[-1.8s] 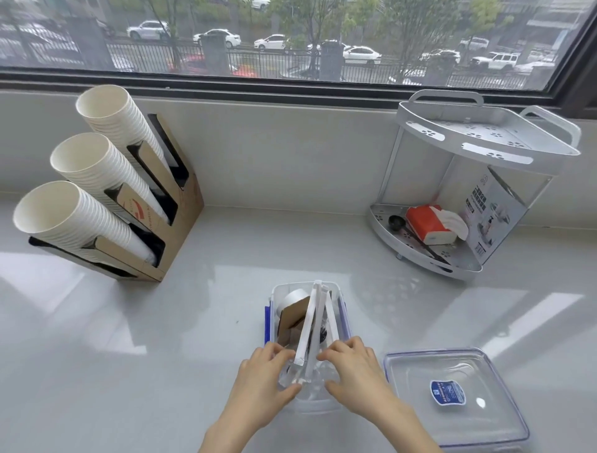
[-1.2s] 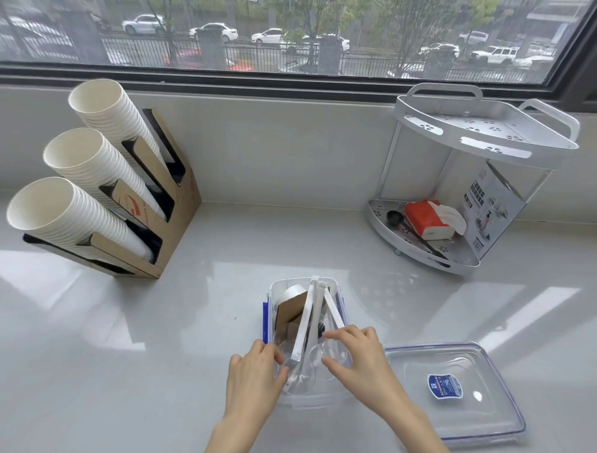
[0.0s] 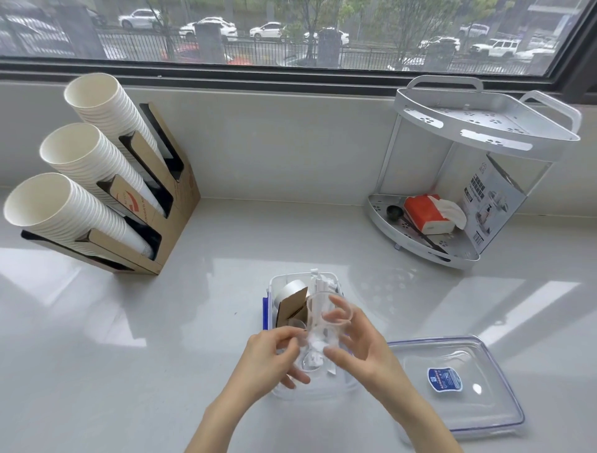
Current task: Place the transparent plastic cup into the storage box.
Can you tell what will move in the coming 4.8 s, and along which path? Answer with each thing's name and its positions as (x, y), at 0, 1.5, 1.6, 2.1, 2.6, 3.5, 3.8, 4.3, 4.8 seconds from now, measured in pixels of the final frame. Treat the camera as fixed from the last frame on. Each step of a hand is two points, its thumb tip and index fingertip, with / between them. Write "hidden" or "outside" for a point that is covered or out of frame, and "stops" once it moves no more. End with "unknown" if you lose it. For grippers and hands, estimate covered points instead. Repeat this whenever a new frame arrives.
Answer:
transparent plastic cup: (328, 318) (330, 340) (329, 341) (323, 347) (316, 343) (305, 347) (310, 342) (323, 334) (323, 329)
transparent plastic cup: (304, 350) (297, 336) (297, 333) (302, 316) (316, 338) (305, 340) (310, 336) (323, 330) (325, 324)
brown cardboard piece: (292, 305) (292, 305) (292, 305) (292, 305) (292, 305) (292, 305) (292, 305) (304, 305) (293, 307)
brown cardboard piece: (286, 325) (286, 325) (286, 325) (286, 325) (286, 325) (286, 325) (286, 325) (276, 306) (265, 287)
left hand: (293, 338)/(310, 338) (294, 334)/(299, 329) (293, 330)/(298, 328) (309, 332)/(313, 329) (319, 346)/(325, 324) (306, 332)/(299, 314) (285, 316)/(270, 301) (299, 319)/(296, 319) (272, 305)/(278, 302)
right hand: (323, 352)/(322, 302) (324, 357)/(332, 309) (323, 359)/(331, 310) (318, 362)/(322, 310) (311, 361)/(315, 313) (301, 353)/(305, 317) (305, 348)/(311, 313) (319, 343)/(327, 306) (318, 334)/(335, 302)

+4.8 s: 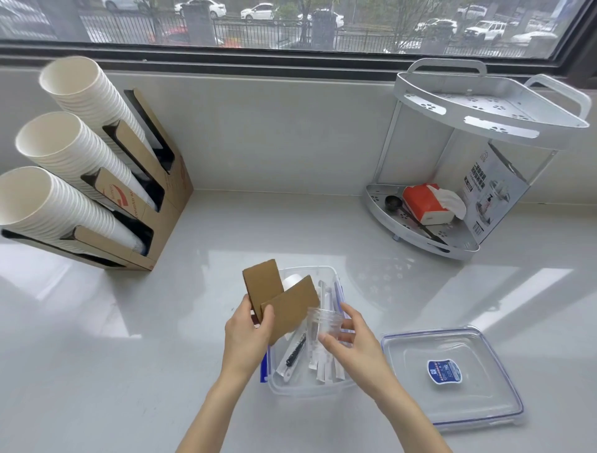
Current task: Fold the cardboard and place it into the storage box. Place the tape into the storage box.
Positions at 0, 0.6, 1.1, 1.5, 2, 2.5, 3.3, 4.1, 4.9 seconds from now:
transparent plastic cup: (324, 328) (311, 344) (307, 362) (307, 362) (307, 362) (307, 362) (307, 362) hidden (295, 331)
transparent plastic cup: (325, 320) (312, 336) hidden hidden hidden hidden hidden hidden hidden
brown cardboard piece: (292, 306) (277, 315) (280, 317) (311, 315) (307, 321) (306, 302) (289, 331) (274, 348) (280, 358)
brown cardboard piece: (262, 285) (241, 291) (242, 292) (271, 303) (292, 308) (303, 300) (287, 331) (272, 348) (278, 358)
left hand: (270, 302)/(276, 300) (250, 309)/(258, 303) (254, 310)/(260, 299) (281, 313)/(282, 299) (291, 313)/(307, 299) (300, 315)/(312, 295) (299, 324)/(297, 306) (278, 335)/(274, 301) (308, 335)/(290, 300)
right hand: (318, 331)/(334, 297) (304, 345)/(313, 309) (304, 330)/(313, 304) (325, 309)/(324, 302) (301, 304)/(310, 295) (302, 294)/(308, 283) (292, 304)/(288, 301) (280, 318)/(278, 301) (306, 321)/(296, 313)

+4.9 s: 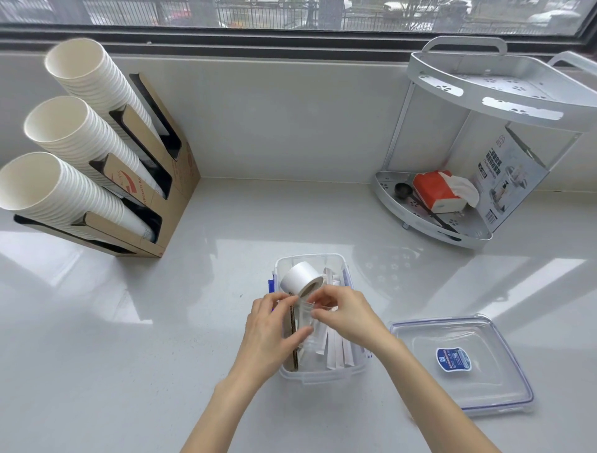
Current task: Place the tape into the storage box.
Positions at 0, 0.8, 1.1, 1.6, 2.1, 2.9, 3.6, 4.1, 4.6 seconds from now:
transparent plastic cup: (304, 318) (300, 308) (300, 308) (310, 321) (311, 334) (307, 347) (307, 355) stops
transparent plastic cup: hidden (301, 299) (301, 299) (311, 313) (311, 324) (308, 338) stops
white tape roll: (302, 280) (302, 280) (302, 280) (302, 280) (302, 280) (302, 280) (307, 258) (308, 267) (301, 267)
black spoon in clear wrapper: hidden hidden (309, 335) hidden hidden (335, 306) stops
left hand: (317, 321)/(299, 287) (307, 309)/(290, 279) (308, 307)/(288, 276) (311, 326)/(303, 307) (309, 341)/(305, 319) (305, 324)/(310, 314) (304, 281)/(296, 257) (297, 270)/(298, 257) (302, 277)/(298, 256)
right hand: (315, 308)/(304, 300) (325, 317)/(310, 313) (312, 337)/(306, 324) (335, 380)/(343, 361) (317, 326)/(319, 308) (315, 320)/(313, 314) (319, 282)/(312, 254) (313, 274)/(312, 266) (309, 268)/(313, 266)

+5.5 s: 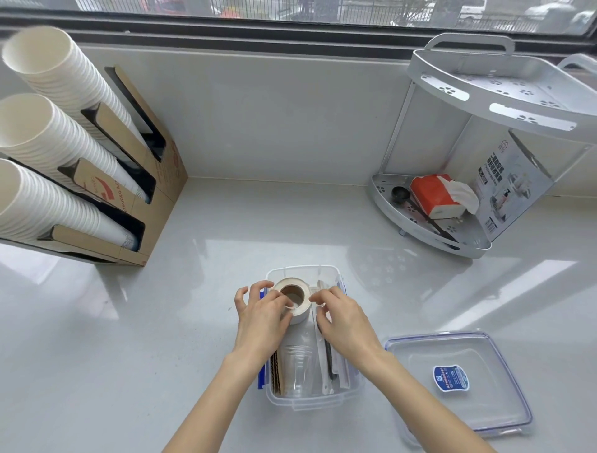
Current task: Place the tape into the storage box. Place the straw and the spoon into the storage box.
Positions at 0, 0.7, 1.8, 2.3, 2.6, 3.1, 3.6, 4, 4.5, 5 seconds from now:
bunch of paper-wrapped straws: (332, 357) (332, 357) (371, 331) (380, 335) (376, 361) (350, 423) (353, 438) (348, 434) outside (378, 449)
black spoon in clear wrapper: (328, 353) (328, 353) (356, 350) (351, 344) (346, 359) (323, 400) (322, 406) (318, 411) (309, 403) (303, 396)
left hand: (291, 303)/(292, 298) (337, 324)/(316, 314) (357, 328)/(332, 311) (334, 314)/(347, 302) (336, 309)/(351, 302) (322, 312)/(321, 307) (303, 309)/(315, 319) (297, 311)/(311, 317) (293, 304)/(304, 292) (287, 304)/(300, 294)
right hand: (320, 304)/(310, 295) (353, 310)/(348, 299) (353, 308)/(346, 299) (355, 304)/(348, 295) (334, 293)/(324, 283) (309, 317)/(300, 310) (319, 337)/(303, 320) (314, 337)/(303, 317) (327, 324)/(321, 316) (318, 302)/(326, 307)

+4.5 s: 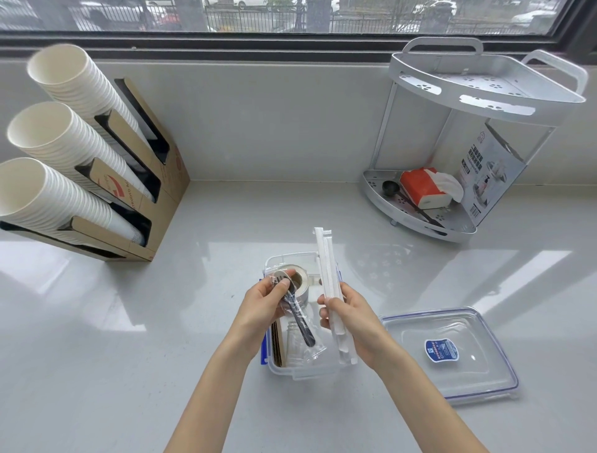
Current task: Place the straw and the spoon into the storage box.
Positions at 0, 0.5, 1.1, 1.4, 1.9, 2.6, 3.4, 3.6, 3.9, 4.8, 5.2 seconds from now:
bunch of paper-wrapped straws: (333, 294) (334, 294) (327, 305) (330, 310) (325, 315) (344, 299) (344, 304) (342, 303) (330, 303) (335, 311) (335, 311)
black spoon in clear wrapper: (297, 313) (292, 314) (291, 317) (291, 319) (292, 323) (323, 326) (319, 327) (317, 327) (314, 326) (314, 327) (320, 325)
left hand: (290, 280)/(300, 271) (284, 281)/(296, 273) (282, 280)/(296, 278) (283, 282)/(297, 280) (288, 286)/(297, 280) (323, 294)/(325, 294) (326, 300)/(330, 289) (318, 301)/(319, 293) (316, 301)/(315, 291) (319, 301)/(311, 294) (311, 307)/(307, 297)
right hand: (322, 298)/(316, 290) (313, 279)/(320, 282) (307, 289)/(319, 309) (313, 288)/(328, 308) (310, 310)/(327, 322) (331, 287)/(348, 305) (333, 291)/(345, 310) (333, 294)/(345, 307) (327, 294)/(332, 294) (340, 301)/(337, 285) (342, 303)/(337, 287)

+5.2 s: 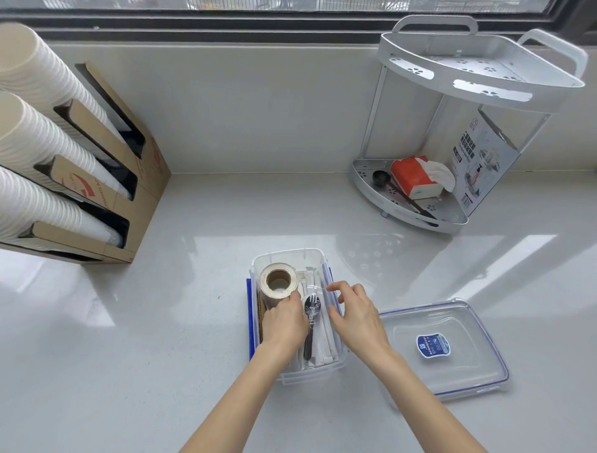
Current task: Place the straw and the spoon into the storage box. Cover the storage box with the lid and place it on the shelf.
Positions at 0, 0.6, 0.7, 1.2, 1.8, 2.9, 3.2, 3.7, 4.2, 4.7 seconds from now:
clear lid with blue trim: (439, 349) (439, 349) (439, 349) (439, 349) (445, 355) (446, 319) (397, 295) (304, 304) (295, 308) (295, 308)
left hand: (301, 307)/(297, 295) (304, 294)/(305, 288) (304, 288)/(306, 284) (363, 296)/(361, 274) (402, 338)/(391, 305) (398, 306)/(388, 285) (349, 291)/(338, 270) (273, 319)/(267, 324) (263, 327)/(261, 315) (263, 329)/(264, 305)
right hand: (332, 303)/(327, 285) (330, 297)/(329, 281) (332, 294)/(331, 279) (393, 317)/(393, 299) (452, 371)/(480, 354) (482, 327)/(505, 301) (423, 297)/(436, 273) (337, 297)/(339, 264) (326, 300)/(332, 270) (325, 301)/(332, 280)

